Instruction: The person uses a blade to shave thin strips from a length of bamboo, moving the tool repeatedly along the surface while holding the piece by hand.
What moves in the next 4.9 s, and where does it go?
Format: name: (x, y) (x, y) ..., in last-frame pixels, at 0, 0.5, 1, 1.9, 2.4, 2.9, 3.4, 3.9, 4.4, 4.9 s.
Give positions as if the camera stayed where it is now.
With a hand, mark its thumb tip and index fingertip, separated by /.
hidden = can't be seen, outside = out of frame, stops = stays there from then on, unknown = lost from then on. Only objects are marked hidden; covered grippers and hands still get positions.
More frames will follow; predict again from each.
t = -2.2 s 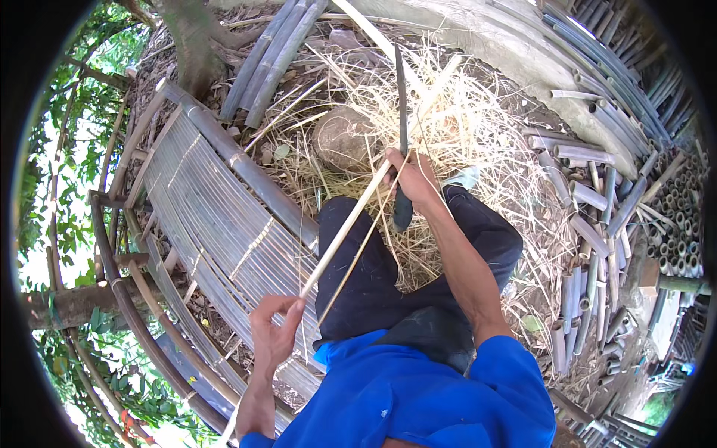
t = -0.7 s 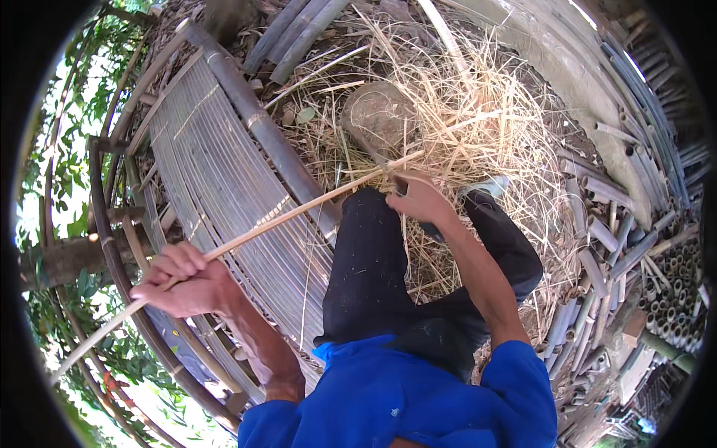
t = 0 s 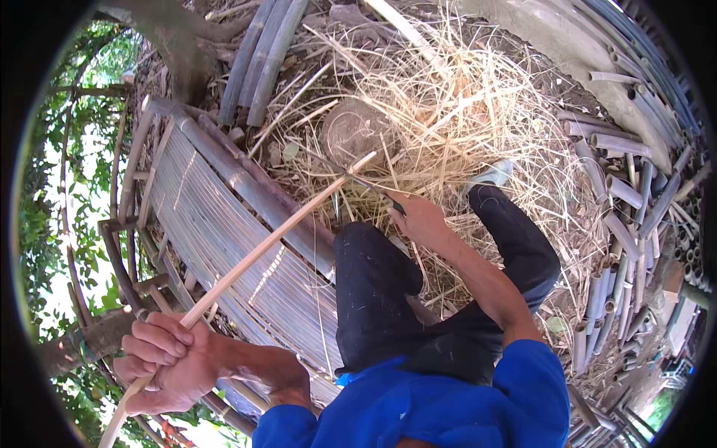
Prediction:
machete with black handle: (356, 179) (370, 180) (363, 194) (350, 175) (386, 150) (347, 180) (350, 174) (393, 149) (317, 182) (391, 153)
long thin bamboo strip: (241, 267) (244, 293) (234, 308) (290, 216) (297, 207) (294, 216) (294, 212) (297, 207) (289, 213) (297, 212)
left hand: (134, 418)/(151, 375) (141, 439)/(161, 388) outside/(172, 421) (169, 358)/(198, 317) (163, 333)/(184, 303) (169, 338)/(191, 324) (159, 324)/(191, 302) (158, 310)/(188, 290) (159, 328)/(183, 304) (171, 323)/(193, 302)
right hand: (392, 214)/(393, 196) (384, 209)/(398, 202) (371, 209)/(386, 202) (374, 180)/(382, 173) (391, 164)/(400, 161) (365, 189)/(370, 181) (373, 181)/(377, 176) (396, 158)/(401, 155) (358, 193)/(365, 189) (389, 164)/(392, 159)

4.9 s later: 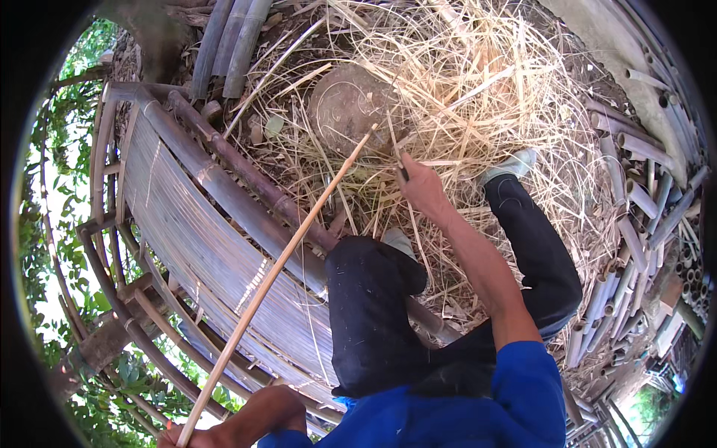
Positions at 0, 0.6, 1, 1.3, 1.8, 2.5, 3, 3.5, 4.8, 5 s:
machete with black handle: (398, 155) (268, 253) (282, 260) (353, 211) (386, 162) (269, 284) (365, 174) (396, 148) (407, 444) outside
long thin bamboo strip: (260, 293) (250, 333) (248, 343) (249, 331) (254, 311) (244, 349) (246, 315) (235, 308) (217, 419) (242, 383)
right hand: (395, 171)/(399, 164) (341, 277)/(357, 272) (342, 276)/(355, 273) (363, 222)/(376, 218) (389, 184)/(395, 178) (335, 299)/(339, 290) (374, 198)/(382, 191) (401, 170)/(408, 168) (358, 433)/(377, 414) (379, 438)/(398, 426)

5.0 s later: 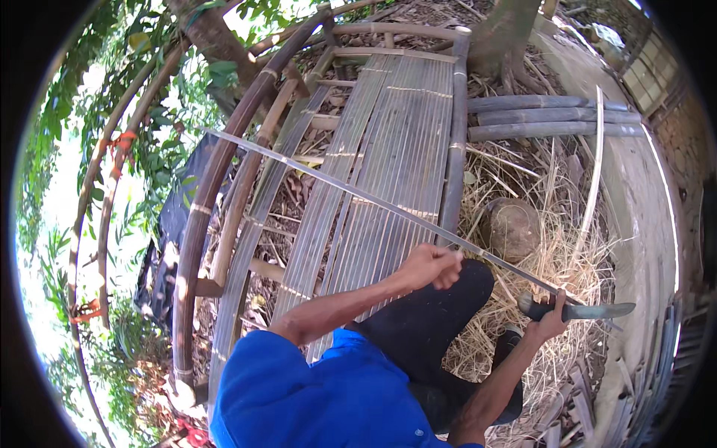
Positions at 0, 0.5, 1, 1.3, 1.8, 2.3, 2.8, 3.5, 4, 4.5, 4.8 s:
machete with black handle: (580, 311) (578, 303) (553, 288) (549, 295) (533, 285) (525, 282) (525, 282) (488, 272) (359, 198) (328, 179) (328, 179)
long thin bamboo strip: (398, 211) (382, 225) (316, 258) (293, 227) (311, 204) (309, 199) (301, 191) (293, 201) (284, 209) (279, 215) (268, 207)
left hand: (454, 250)/(453, 262) (397, 242)/(385, 233) (321, 256)/(320, 255) (298, 226)/(298, 221) (315, 196)/(315, 195) (313, 194)/(314, 193) (305, 177)/(309, 180) (298, 183)/(302, 189) (286, 194)/(287, 197) (253, 256)/(256, 262) (251, 249)/(255, 254)
right hand: (563, 290)/(563, 295) (559, 288)/(561, 291) (526, 295)/(528, 300) (524, 304)/(526, 309) (506, 298)/(510, 302) (499, 296)/(503, 302) (497, 298)/(501, 302) (470, 288)/(478, 291) (367, 227)/(378, 214) (295, 188)/(313, 182) (284, 168)/(285, 172)

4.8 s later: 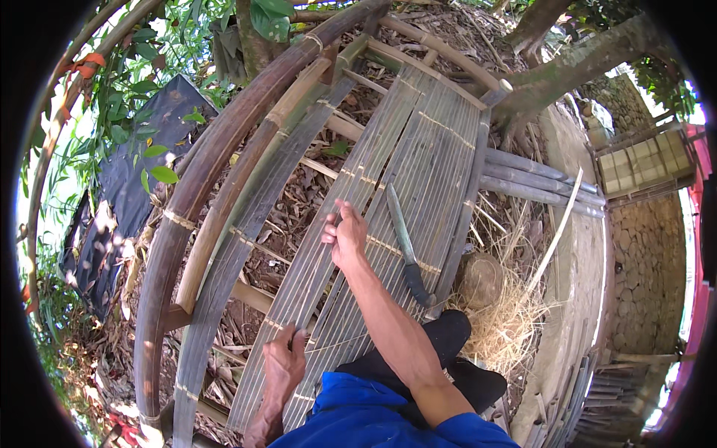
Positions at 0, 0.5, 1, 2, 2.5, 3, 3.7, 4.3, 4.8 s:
machete with black handle: (404, 241) (404, 241) (400, 258) (551, 334) (571, 372) (572, 381) (585, 371) (594, 373) (596, 358)
long bamboo strip with dark skin: hidden hidden (226, 281) (300, 242) (677, 241) (671, 288) (655, 347) (606, 381) (597, 371)
left hand: (299, 331)/(299, 334) (304, 314)/(301, 308) (260, 338)/(251, 330) (318, 288)/(313, 272) (680, 272)/(670, 265) unknown
right hand: (344, 204)/(334, 204) (347, 201)/(342, 202) (396, 293)/(405, 278) (540, 363)/(536, 363) (555, 390)/(555, 386) (556, 396)/(557, 393) (565, 392)/(569, 388) (583, 381)/(587, 375) (574, 371)/(581, 366)

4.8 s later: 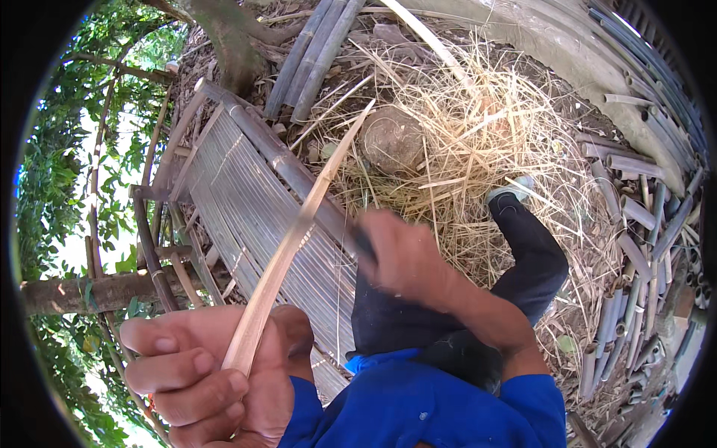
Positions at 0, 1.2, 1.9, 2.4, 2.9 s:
machete with black handle: (314, 215) (345, 146) (376, 257) (362, 212) (355, 180)
long bamboo strip with dark skin: (260, 305) (202, 214) (228, 296) (259, 283) (255, 278)
left hand: outside/(237, 409) (70, 385)/(79, 346) (129, 424)/(163, 392) (145, 428)/(190, 404) (128, 420)/(173, 400)
right hand: (355, 254)/(362, 224) (380, 174)/(392, 158) (404, 295)/(419, 276) (390, 250)/(403, 239) (396, 216)/(409, 203)

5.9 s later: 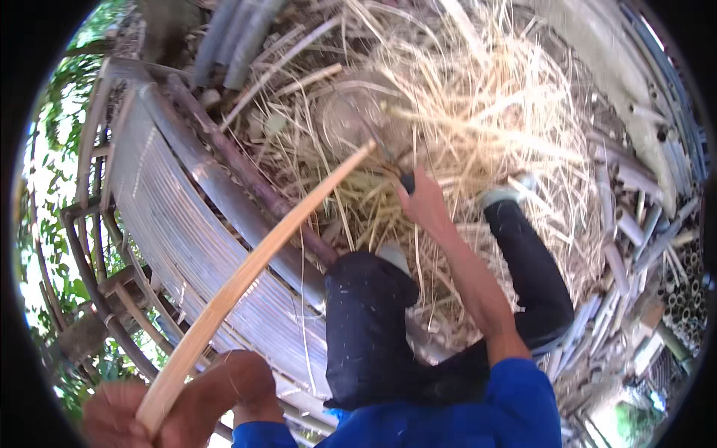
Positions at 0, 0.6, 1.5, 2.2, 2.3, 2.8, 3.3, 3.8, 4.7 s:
machete with black handle: (383, 148) outside outside (328, 248) (362, 206) (396, 265) outside outside (309, 354)
long bamboo strip with dark skin: (230, 293) hidden hidden outside outside outside hidden outside outside
right hand: (399, 184)/(411, 173) outside/(403, 447) outside (395, 286)/(403, 281) (402, 247)/(408, 239) (412, 314)/(425, 302) outside outside (385, 365)/(393, 355)

